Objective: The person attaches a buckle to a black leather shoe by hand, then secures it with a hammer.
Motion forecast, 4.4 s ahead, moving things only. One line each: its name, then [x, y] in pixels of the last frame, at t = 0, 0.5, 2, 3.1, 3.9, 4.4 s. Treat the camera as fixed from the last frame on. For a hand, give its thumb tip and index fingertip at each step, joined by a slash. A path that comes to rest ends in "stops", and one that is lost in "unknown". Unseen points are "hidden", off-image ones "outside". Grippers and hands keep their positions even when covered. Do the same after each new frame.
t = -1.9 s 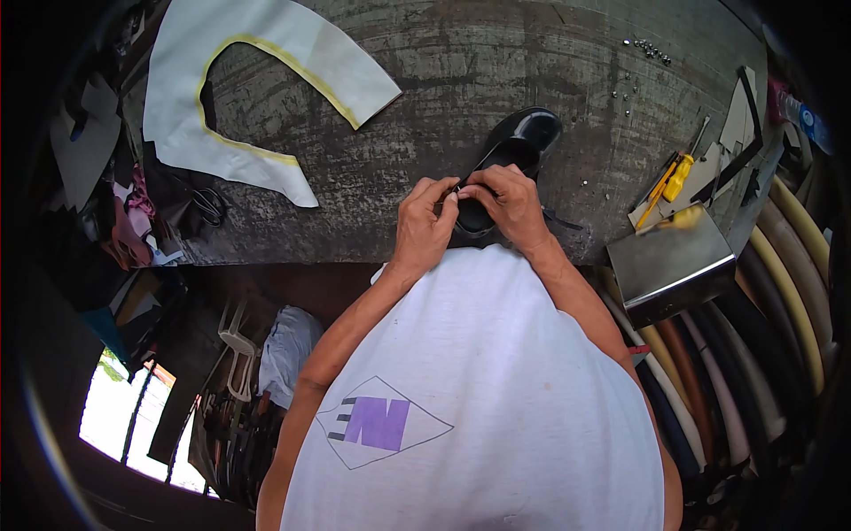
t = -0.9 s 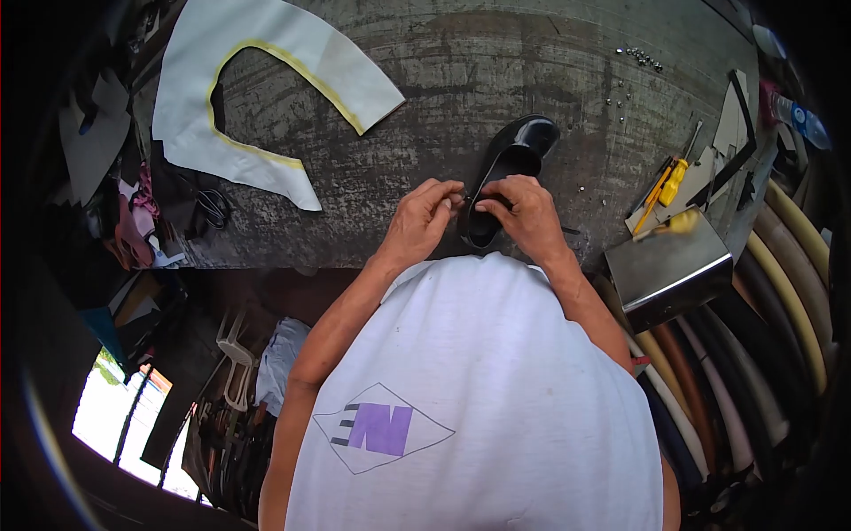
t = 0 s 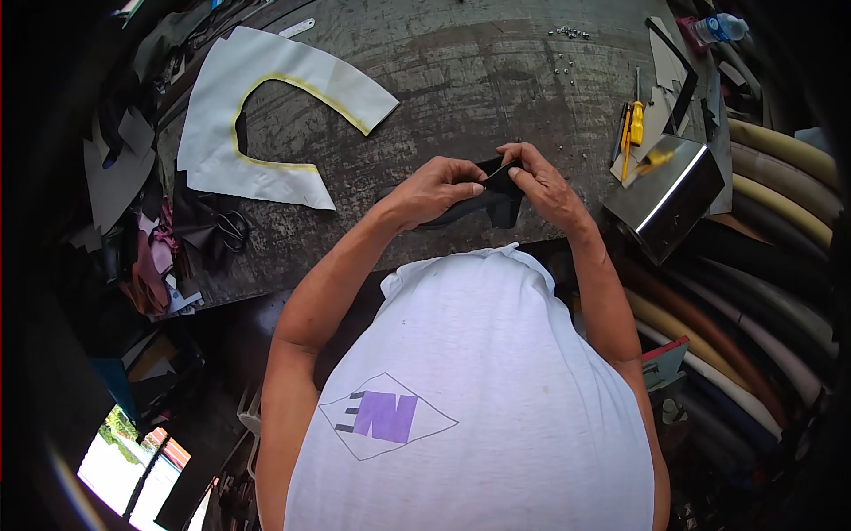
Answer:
black leather shoe: [476, 196] [455, 207] [459, 190] [458, 202] [455, 195] [455, 195]
black leather strap: [544, 165] [544, 165] [452, 163] [490, 150] [464, 137] [446, 145]
left hand: [482, 192]/[485, 190] [448, 195]/[453, 195] [454, 171]/[459, 152] [462, 191]/[468, 185] [461, 174]/[468, 171] [469, 174]/[467, 168]
right hand: [515, 172]/[506, 166] [541, 214]/[543, 209] [480, 200]/[472, 186] [495, 170]/[494, 143] [474, 152]/[463, 121] [463, 151]/[436, 131]

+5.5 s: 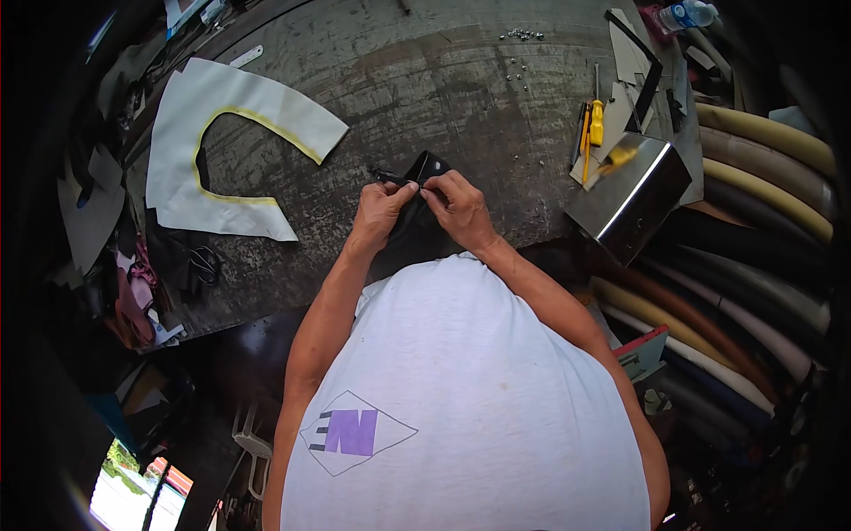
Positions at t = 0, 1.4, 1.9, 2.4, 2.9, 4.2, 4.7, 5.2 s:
black leather shoe: [419, 206] [429, 166] [430, 166] [424, 168] [412, 172] [413, 176] [420, 170] [419, 171]
black leather strap: [391, 177] [392, 161] [393, 161] [389, 158] [391, 155] [390, 154] [386, 156] [402, 138]
small silver rivet: hidden hidden hidden [438, 134] [420, 155] stops
left hand: [413, 184]/[416, 193] [416, 160]/[422, 168] [416, 162]/[421, 165] [416, 157]/[421, 170] [418, 156]/[421, 170] [416, 154]/[422, 170] [404, 156]/[413, 164] [393, 152]/[403, 150]
right hand: [427, 192]/[430, 185] [538, 55]/[540, 52] [525, 41]/[525, 35] [445, 131]/[448, 128] [428, 158]/[429, 150] [435, 172]/[420, 153] [464, 146]/[461, 124] [455, 166]/[459, 148]

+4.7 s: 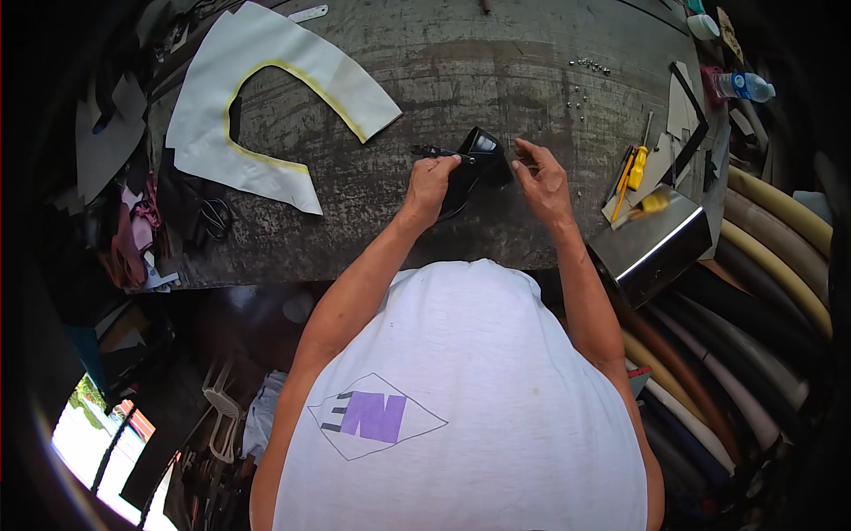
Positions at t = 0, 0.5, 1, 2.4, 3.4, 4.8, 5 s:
black leather shoe: [468, 175] [466, 176] [468, 174] [437, 241] [436, 189] [445, 179] [445, 177]
black leather strap: [437, 153] [458, 139] [458, 130] [458, 196] [436, 185] [447, 167] [446, 166]
left hand: [456, 157]/[463, 168] [447, 151]/[455, 150] [473, 139]/[469, 145] [459, 223]/[464, 216] [441, 224]/[442, 209] [450, 185]/[459, 170] [449, 185]/[459, 169]
right hand: [517, 163]/[519, 141] [503, 179]/[508, 161] [500, 182]/[506, 159] [484, 258]/[500, 214] [471, 235]/[484, 207] [574, 141]/[576, 134] [580, 147]/[581, 138]

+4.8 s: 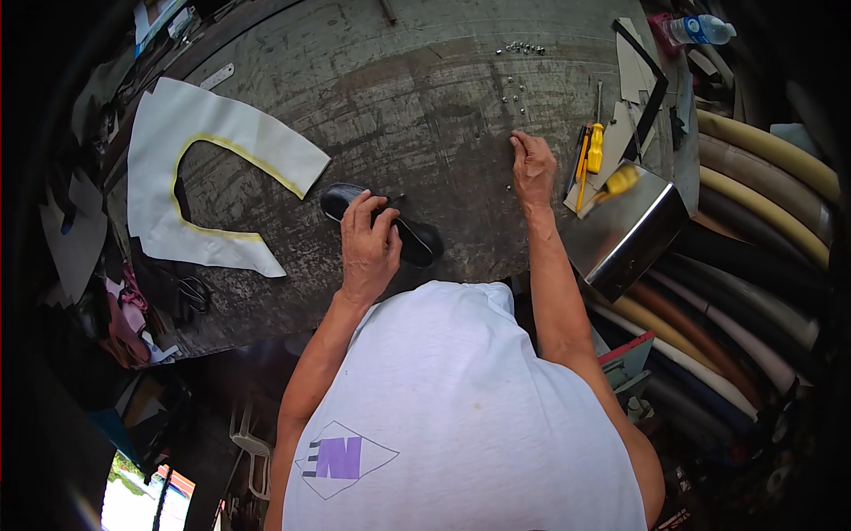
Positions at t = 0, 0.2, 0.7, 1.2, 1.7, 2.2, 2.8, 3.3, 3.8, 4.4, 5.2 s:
black leather shoe: [383, 226] [382, 222] [381, 221] [381, 218] [380, 217] [378, 223] [381, 222] [379, 223] [375, 224] [363, 233] [356, 241]
left hand: [390, 230]/[394, 214] [389, 230]/[394, 212] [388, 227]/[391, 209] [388, 226]/[393, 210] [385, 226]/[390, 209] [376, 234]/[376, 217] [395, 239]/[395, 222] [400, 231]/[402, 218] stops
right hand: [517, 140]/[518, 131] [525, 144]/[525, 133] [514, 142]/[516, 137] [537, 147]/[540, 143] [538, 105]/[539, 102] [512, 76]/[514, 73] [428, 219]/[424, 212] [419, 223]/[416, 203] [413, 238]/[416, 202] [416, 233]/[417, 196] [417, 225]/[417, 197]

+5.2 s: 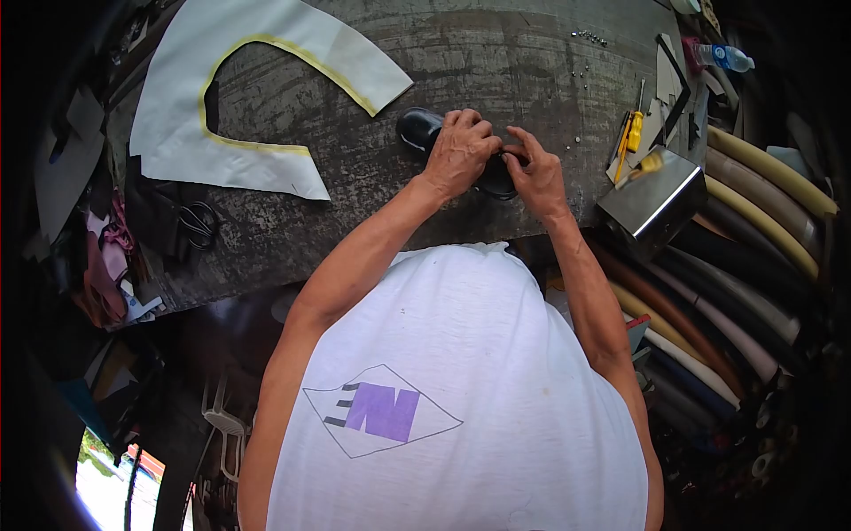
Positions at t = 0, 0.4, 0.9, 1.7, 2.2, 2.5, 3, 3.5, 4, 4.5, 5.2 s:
small metal buckle: hidden hidden [503, 135] [500, 151] [507, 154] [508, 159] [529, 157] [542, 177] [541, 182] [536, 178] [534, 135]
left hand: [490, 148]/[496, 145] [493, 115]/[483, 108] [488, 138]/[496, 130] [489, 150]/[493, 142] [494, 157]/[498, 146] [501, 163]/[501, 148] [518, 163]/[517, 151] [531, 184]/[534, 173] [529, 185]/[533, 175] [528, 178]/[526, 171] [492, 142]/[495, 126]
right hand: [506, 156]/[512, 130] [504, 168]/[509, 146] [509, 173]/[512, 155] [508, 172]/[509, 158] [517, 161]/[517, 145] [517, 164]/[516, 151] [531, 164]/[533, 159] [543, 184]/[549, 174] [541, 188]/[547, 180] [538, 186]/[542, 177] [532, 133]/[539, 133]

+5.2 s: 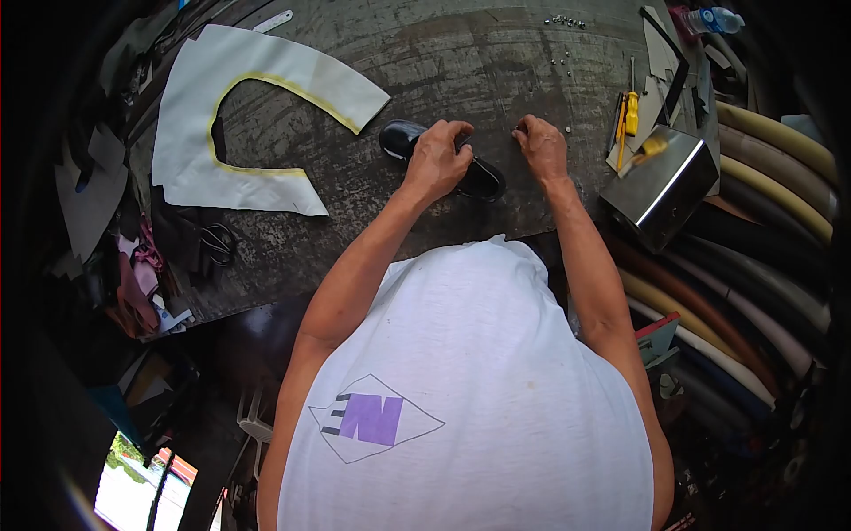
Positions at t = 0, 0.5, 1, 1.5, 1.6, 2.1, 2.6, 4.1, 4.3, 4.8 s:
black leather shoe: [443, 161] [445, 154] [441, 150] [435, 146] [432, 145] [431, 146] [430, 145] [436, 134] stops
small metal buckle: [516, 130] [517, 133] [475, 152] [474, 154] [476, 154] [472, 156] [473, 156] stops
left hand: [464, 143]/[466, 127] [465, 166]/[464, 146] [470, 159]/[469, 146] [468, 162]/[467, 149] [468, 163]/[468, 150] [466, 171]/[463, 156] [464, 167]/[462, 158] [478, 161]/[478, 125] [466, 156]/[469, 133] [459, 142]/[460, 125]
right hand: [515, 129]/[523, 128] [511, 135]/[516, 129] [484, 152]/[481, 148] [481, 153]/[479, 148] [484, 155]/[483, 152] [483, 162]/[482, 155] [481, 160]/[484, 156] [485, 147]/[485, 147] [482, 149]/[483, 154] [481, 153]/[480, 159]

